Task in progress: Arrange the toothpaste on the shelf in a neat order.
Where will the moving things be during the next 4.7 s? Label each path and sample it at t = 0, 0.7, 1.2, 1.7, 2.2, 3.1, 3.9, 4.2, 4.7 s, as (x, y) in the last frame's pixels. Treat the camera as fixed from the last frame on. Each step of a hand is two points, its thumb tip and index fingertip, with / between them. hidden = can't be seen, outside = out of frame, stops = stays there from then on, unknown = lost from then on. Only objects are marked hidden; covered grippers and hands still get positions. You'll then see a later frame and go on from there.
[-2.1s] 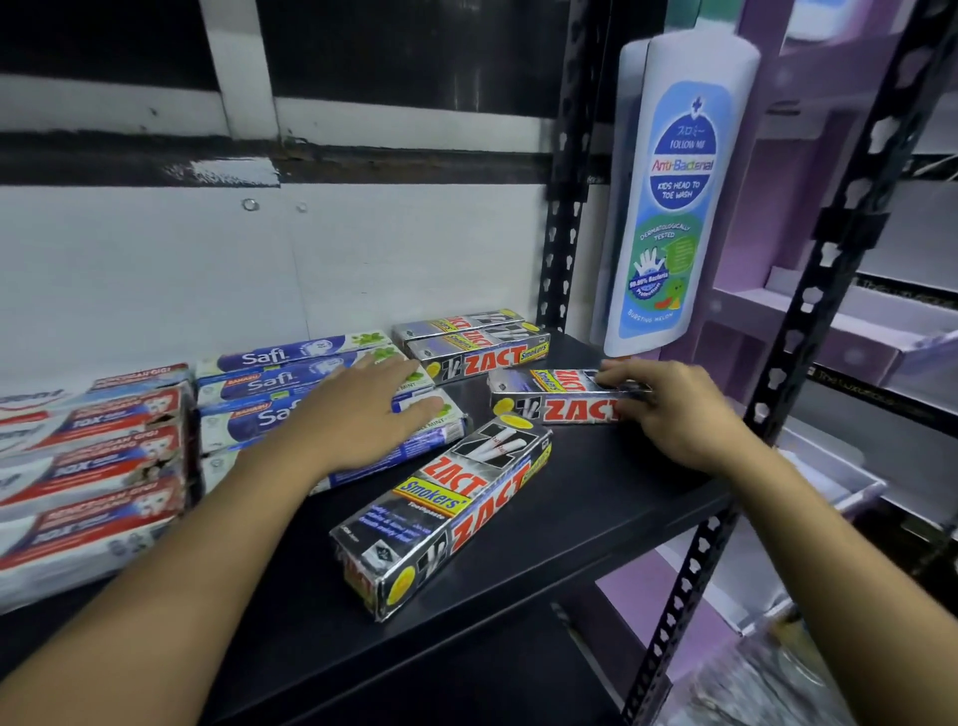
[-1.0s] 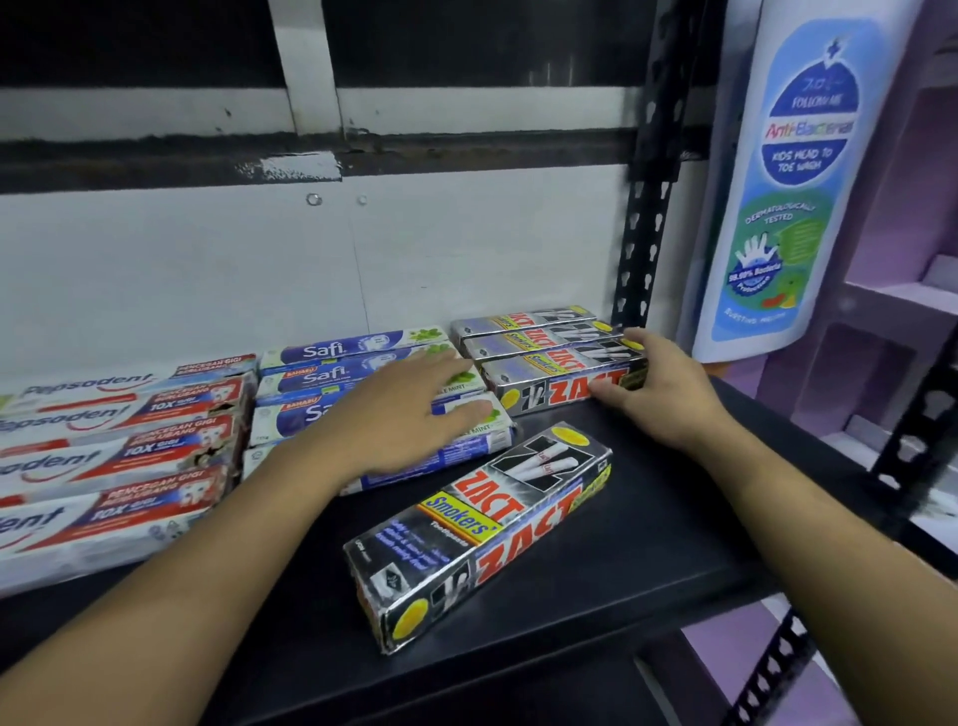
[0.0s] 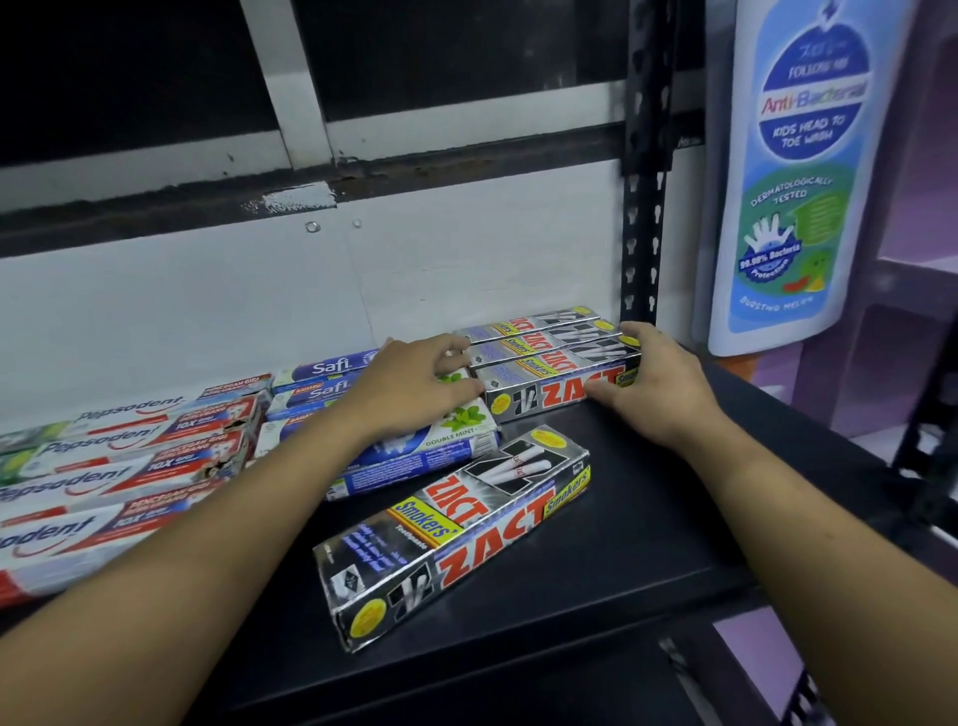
black Zact Smokers toothpaste box: (457, 528) (457, 528) (457, 528) (462, 525) (614, 475) (589, 407) stops
left hand: (482, 375)/(470, 340) (486, 379)/(475, 332) (455, 395)/(444, 344) (409, 634)/(419, 512) (432, 459)/(433, 411) (396, 470)/(407, 428) (395, 488)/(403, 423) (394, 478)/(397, 422) (400, 483)/(403, 427)
right hand: (585, 381)/(620, 321) (591, 378)/(616, 330) (591, 383)/(620, 330) (493, 569)/(508, 486) (623, 500)/(618, 431) (588, 415)/(583, 378) (565, 427)/(606, 363) (568, 425)/(600, 357) (568, 421)/(587, 358)

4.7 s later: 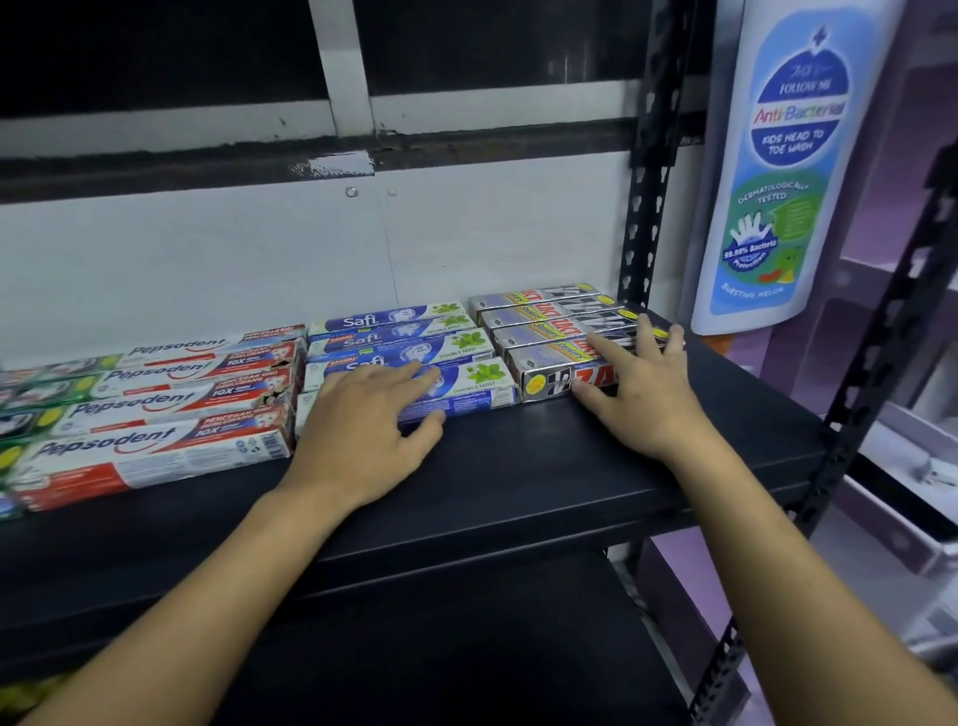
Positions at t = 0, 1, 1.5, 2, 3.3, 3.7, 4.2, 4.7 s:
black Zact Smokers toothpaste box: (587, 362) (587, 363) (589, 363) (592, 362) (513, 375) stops
left hand: (439, 411)/(437, 370) (411, 364)/(412, 352) (452, 386)/(443, 349) (450, 406)/(456, 370) (171, 456)/(189, 421) (179, 463)/(183, 407) (177, 465)/(182, 404) outside
right hand: (573, 374)/(592, 324) (571, 378)/(582, 329) (565, 375)/(569, 334) (570, 374)/(569, 333) (270, 445)/(274, 401) (317, 394)/(332, 356) (314, 392)/(344, 368) (96, 447)/(147, 393)

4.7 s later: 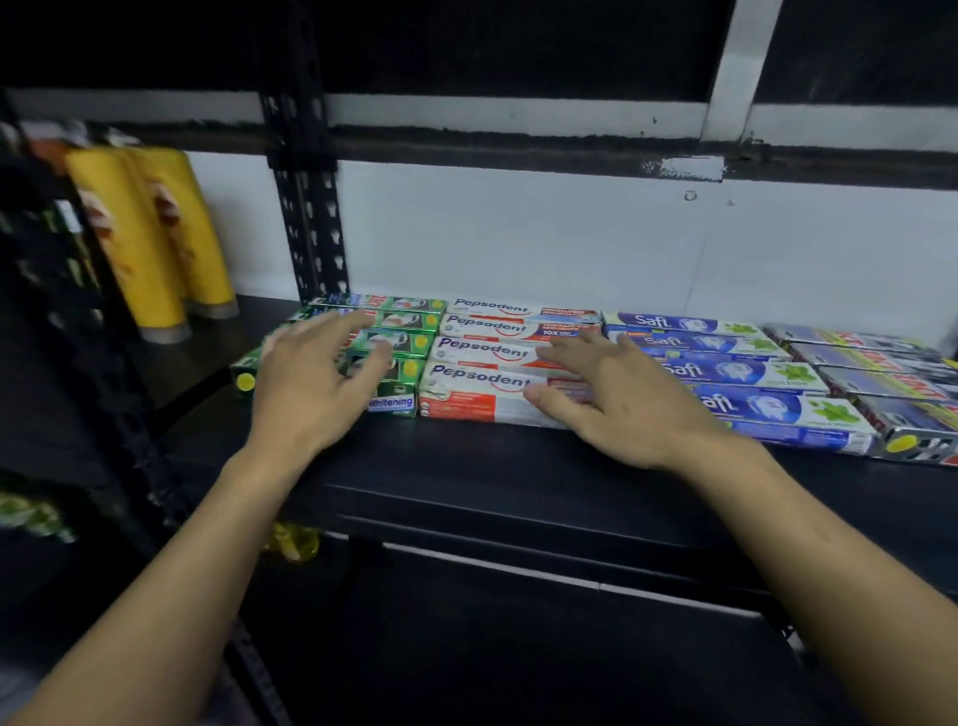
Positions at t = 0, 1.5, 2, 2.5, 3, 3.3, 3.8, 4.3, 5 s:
left hand: (390, 341)/(377, 320) (328, 347)/(337, 332) stops
right hand: (529, 383)/(534, 346) (395, 388)/(414, 330) (392, 391)/(409, 311) (412, 358)/(435, 287) (400, 346)/(419, 300) (399, 344)/(416, 296) (402, 335)/(415, 284) (401, 331)/(417, 284) (475, 370)/(490, 328)

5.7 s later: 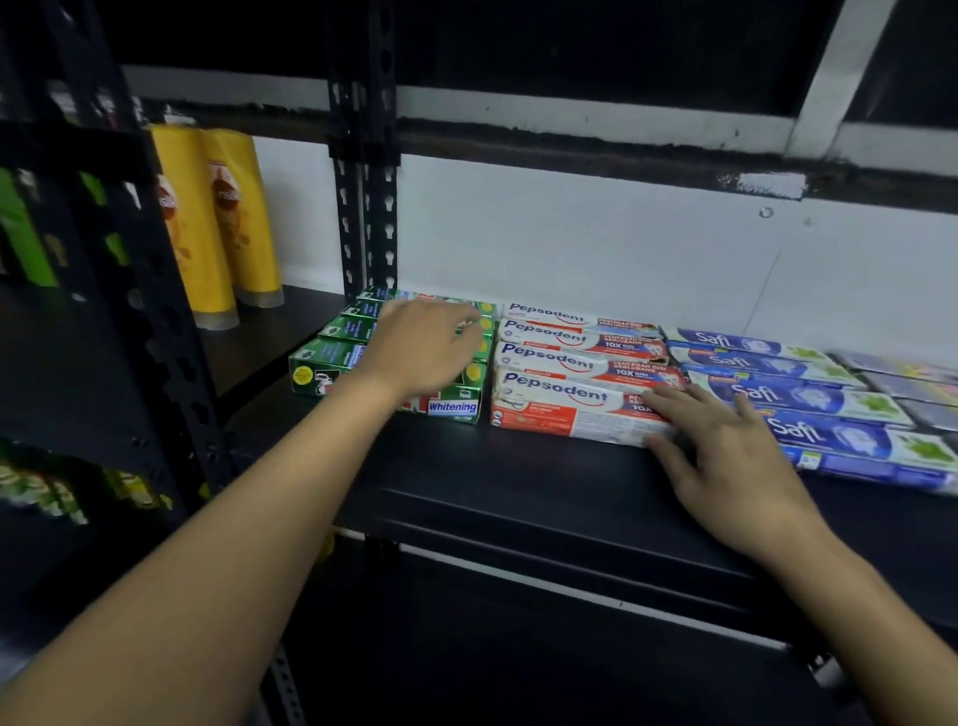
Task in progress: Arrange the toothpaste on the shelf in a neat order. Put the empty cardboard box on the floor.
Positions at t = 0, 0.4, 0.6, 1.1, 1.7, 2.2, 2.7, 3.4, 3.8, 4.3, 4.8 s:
left hand: (477, 321)/(484, 317) (481, 308)/(477, 305) (480, 312)/(482, 301) (480, 313)/(483, 297) (494, 297)/(490, 276) (530, 420)/(534, 370) (544, 438)/(548, 384) outside outside outside outside
right hand: (652, 439)/(644, 391) (651, 441)/(640, 393) (649, 439)/(637, 388) (649, 439)/(636, 386) (640, 434)/(641, 388) (642, 428)/(639, 386) (678, 464)/(670, 418) outside outside outside outside

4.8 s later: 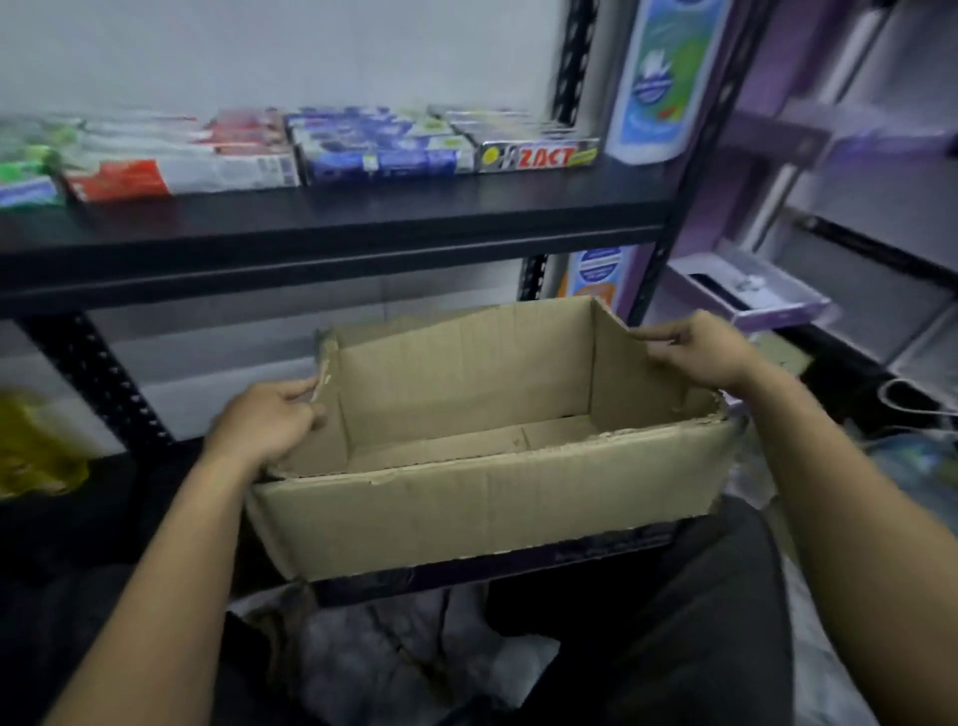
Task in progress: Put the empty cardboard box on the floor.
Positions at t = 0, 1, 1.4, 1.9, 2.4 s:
empty brown cardboard box: (491, 449) outside (820, 554) (737, 557) (698, 503)
left hand: (328, 410)/(330, 371) (745, 284)/(756, 253) (633, 457)/(648, 456) (601, 525)/(584, 481) (599, 507)/(575, 474)
right hand: (649, 353)/(628, 335) outside outside outside (770, 626)/(803, 628)

